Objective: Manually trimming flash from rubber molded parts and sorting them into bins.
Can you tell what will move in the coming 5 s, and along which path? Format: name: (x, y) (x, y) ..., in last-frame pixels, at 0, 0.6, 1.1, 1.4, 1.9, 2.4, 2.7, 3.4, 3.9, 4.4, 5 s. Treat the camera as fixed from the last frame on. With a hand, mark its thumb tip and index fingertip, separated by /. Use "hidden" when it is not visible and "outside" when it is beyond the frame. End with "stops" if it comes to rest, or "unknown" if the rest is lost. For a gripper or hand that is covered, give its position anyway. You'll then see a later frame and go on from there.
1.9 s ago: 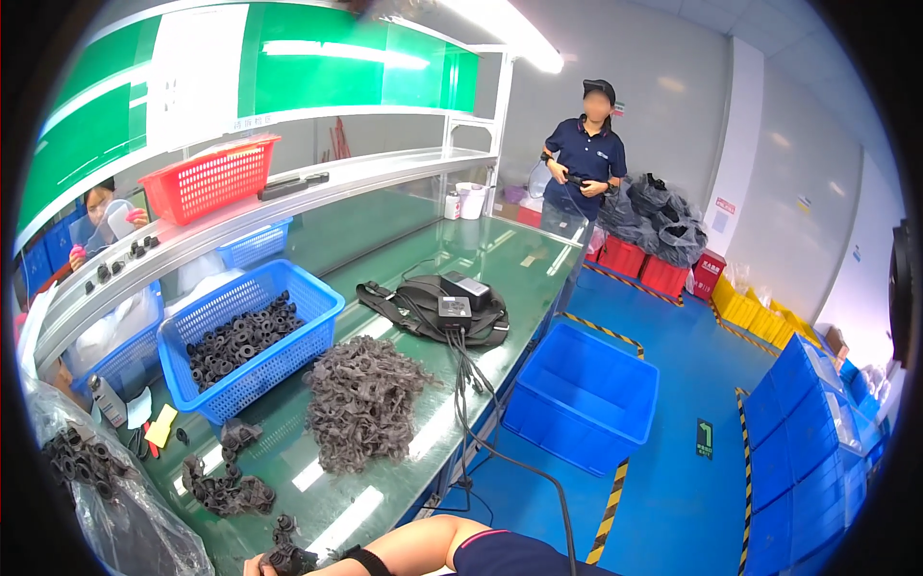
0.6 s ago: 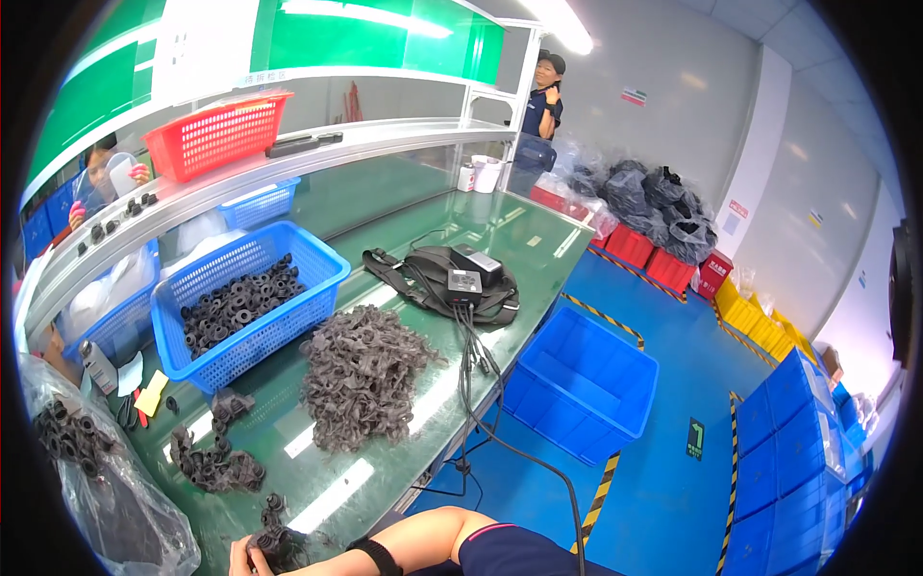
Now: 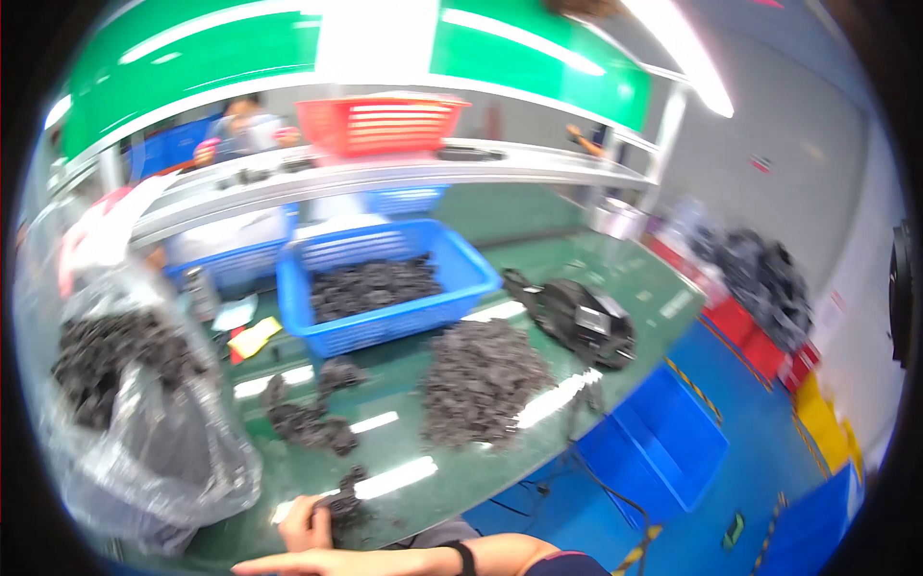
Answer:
handful of black rubber grommets: hidden outside (403, 468) (432, 421) (412, 419) (411, 438) (408, 433) (404, 442) stops
strip of untrimmed rubber parts: (343, 503) (368, 485) (368, 487) (375, 490) (360, 492) (374, 488) stops
left hand: (323, 507)/(325, 501) (356, 490)/(353, 481) (355, 496)/(352, 486) (363, 500)/(362, 490) (345, 509)/(345, 499) (363, 504)/(360, 494) stops
right hand: outside/(244, 568) outside/(340, 543) (377, 426)/(349, 410) (432, 388)/(400, 383) (421, 383)/(398, 385) (410, 400)/(383, 401) (407, 398)/(380, 399) (403, 411)/(373, 410) stops

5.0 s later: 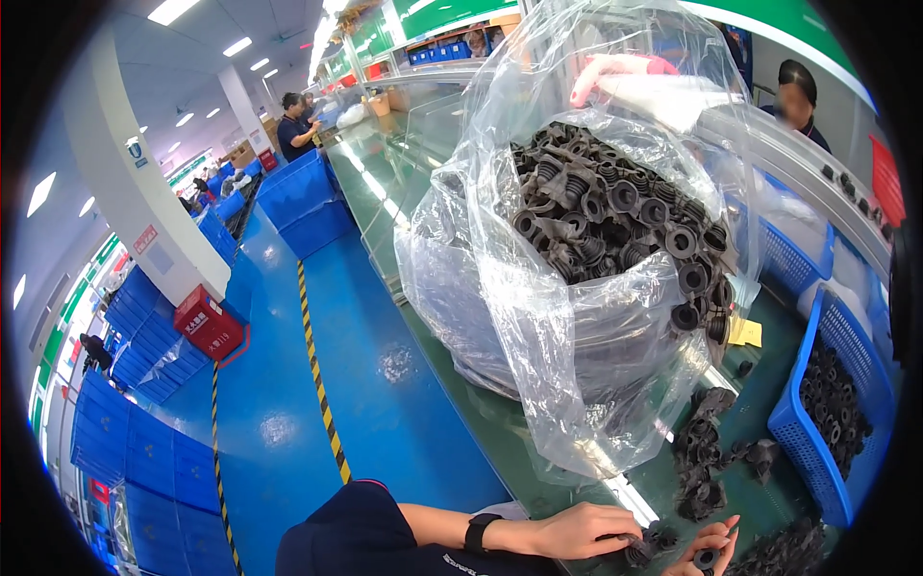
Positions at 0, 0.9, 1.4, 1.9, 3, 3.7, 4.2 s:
handful of black rubber grommets: (705, 559) (690, 570) (686, 569) (692, 562) hidden hidden hidden
right hand: (735, 539)/(735, 517) (723, 548)/(720, 528) (719, 547)/(716, 520) (724, 540)/(721, 519) unknown

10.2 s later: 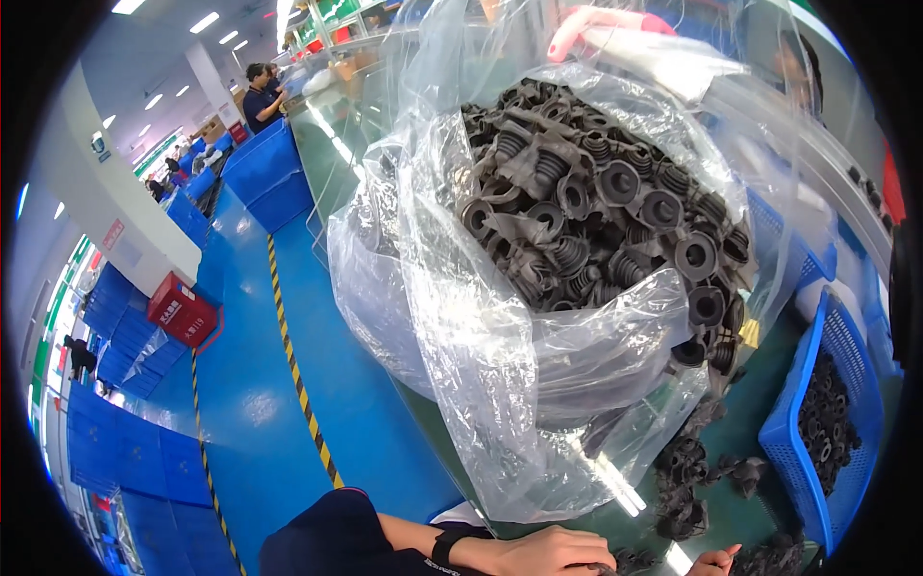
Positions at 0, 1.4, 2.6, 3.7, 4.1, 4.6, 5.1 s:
strip of untrimmed rubber parts: (630, 564) (621, 570) outside (583, 571) (572, 568) (577, 567) (580, 573)
left hand: (597, 571)/(610, 566) (598, 570)/(609, 561) (596, 573)/(609, 567) (561, 551)/(583, 549) (563, 558)/(586, 554) stops
right hand: (731, 566)/(737, 540) (736, 565)/(738, 541) outside/(734, 554) outside/(730, 528) outside/(734, 530) outside/(728, 530) outside/(741, 548)

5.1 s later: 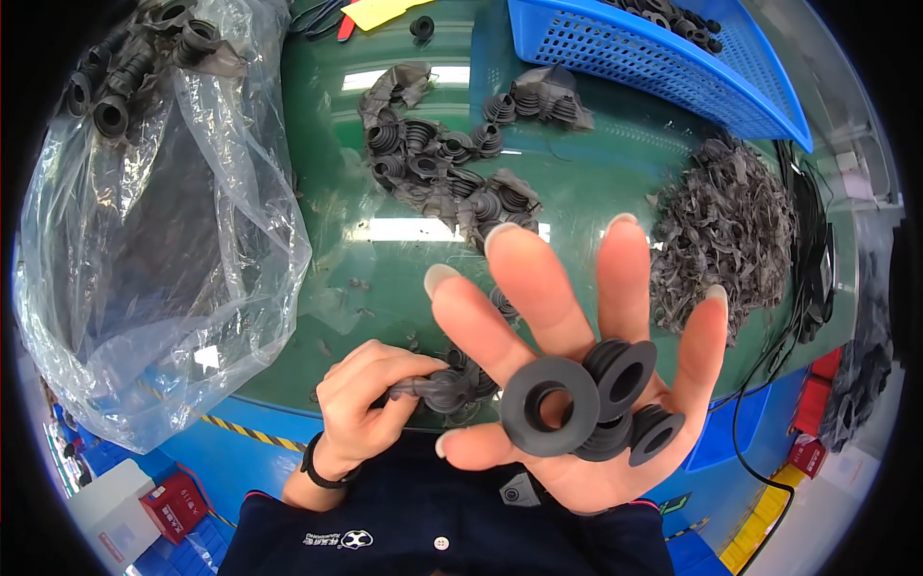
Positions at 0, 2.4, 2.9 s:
handful of black rubber grommets: (593, 406) (592, 388) hidden
strip of untrimmed rubber parts: (450, 387) (418, 380) (420, 361)
left hand: (412, 386)/(433, 360) (415, 378)/(417, 358) (398, 369)/(392, 354)
right hand: (733, 305)/(591, 191) (717, 267)/(541, 174) unknown

